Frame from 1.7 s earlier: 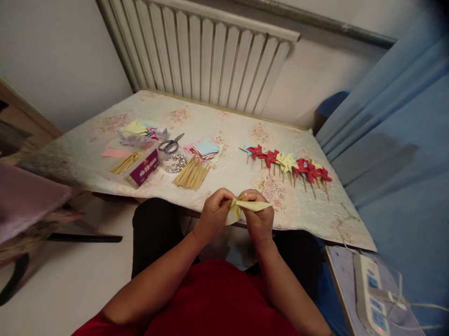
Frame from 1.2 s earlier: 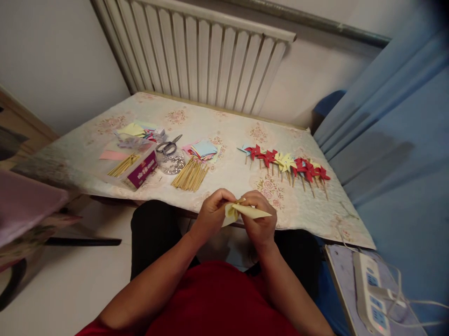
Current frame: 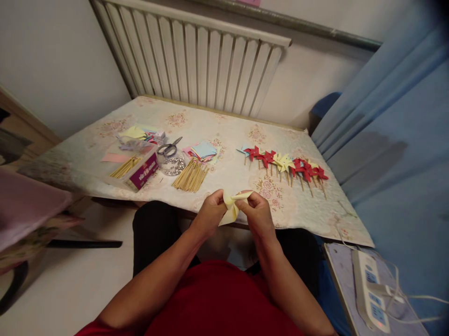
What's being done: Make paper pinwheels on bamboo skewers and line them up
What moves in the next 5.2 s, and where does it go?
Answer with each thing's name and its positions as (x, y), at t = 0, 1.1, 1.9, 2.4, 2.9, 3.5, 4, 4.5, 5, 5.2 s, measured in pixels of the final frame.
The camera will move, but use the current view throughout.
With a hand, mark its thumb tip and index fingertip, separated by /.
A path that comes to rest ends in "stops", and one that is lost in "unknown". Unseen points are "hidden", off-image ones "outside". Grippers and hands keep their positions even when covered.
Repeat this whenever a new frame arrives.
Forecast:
yellow paper pinwheel on a skewer: (233, 203) (239, 199) (238, 200) (241, 203) (230, 189) (239, 194) stops
left hand: (236, 204)/(232, 202) (238, 209)/(236, 210) (237, 214)/(235, 215) (240, 221)/(237, 223) (230, 206)/(230, 210) (235, 219)/(233, 219) stops
right hand: (236, 201)/(238, 197) (242, 197)/(243, 194) (242, 197)/(240, 193) (246, 198)/(244, 194) (250, 203)/(249, 208) (239, 205)/(238, 215) (240, 205)/(240, 213) stops

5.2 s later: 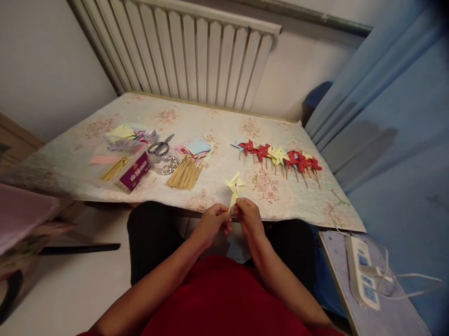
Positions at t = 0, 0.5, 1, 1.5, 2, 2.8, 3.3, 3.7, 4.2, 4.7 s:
yellow paper pinwheel on a skewer: (234, 188) (232, 186) (230, 181) (235, 181) (252, 175) stops
left hand: (232, 215)/(229, 214) (231, 213)/(229, 214) (233, 207)/(228, 203) (237, 206)/(232, 201) (231, 200)/(231, 200) (217, 183)/(217, 185) stops
right hand: (237, 199)/(237, 206) (241, 197)/(238, 205) (231, 206)/(230, 210) (233, 205)/(232, 204) (250, 194)/(248, 197) (263, 190)/(261, 191) stops

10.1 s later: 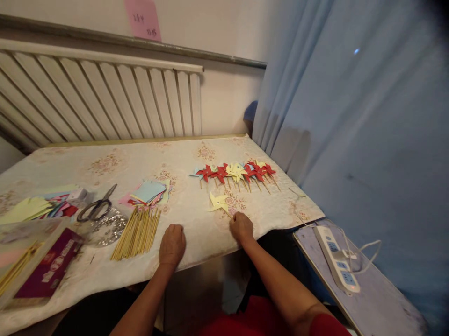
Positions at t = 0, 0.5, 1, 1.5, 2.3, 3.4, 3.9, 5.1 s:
yellow paper pinwheel on a skewer: (219, 203) (222, 186) (227, 174) (226, 173) (226, 189) (233, 205) (233, 205) (219, 192)
right hand: (235, 219)/(235, 220) (233, 205)/(232, 207) (234, 193)/(232, 195) (232, 191)/(232, 193) (241, 207)/(240, 209) (255, 216)/(254, 218) (253, 217)/(253, 218) (232, 210)/(233, 212)

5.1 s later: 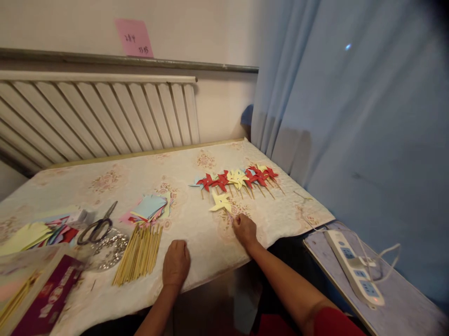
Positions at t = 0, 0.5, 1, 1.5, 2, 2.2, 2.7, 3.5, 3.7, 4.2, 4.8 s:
yellow paper pinwheel on a skewer: (222, 202) (216, 188) (215, 180) (215, 181) (215, 182) (215, 182) (214, 186) stops
right hand: (237, 220)/(237, 222) (227, 208)/(227, 210) (222, 200)/(223, 202) (221, 199)/(222, 201) (220, 199)/(222, 201) (220, 200)/(222, 201) (221, 205)/(223, 205) (209, 239)/(210, 241) (208, 239)/(210, 242) (206, 240)/(207, 242) (154, 216)/(150, 212)

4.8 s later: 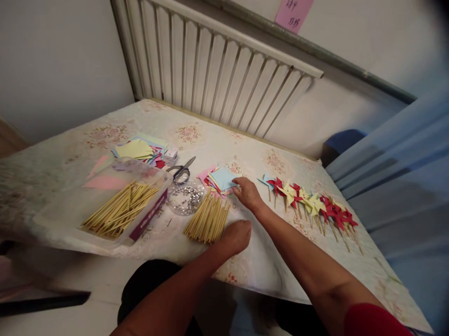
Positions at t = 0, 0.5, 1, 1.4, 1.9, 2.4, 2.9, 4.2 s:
light blue paper square: (224, 177) (222, 177) (222, 177) (225, 174) (244, 166) (247, 183) (252, 204) (262, 205)
left hand: (249, 229)/(249, 234) (247, 229)/(249, 233) (248, 229)/(249, 233) (246, 228)/(248, 232) (243, 216)/(243, 218) (244, 203)/(242, 200) (244, 205)/(242, 203) (249, 213)/(252, 196)
right hand: (235, 188)/(232, 183) (227, 191)/(223, 182) (230, 184)/(224, 183) (233, 174)/(228, 174) (255, 166)/(251, 165) unknown

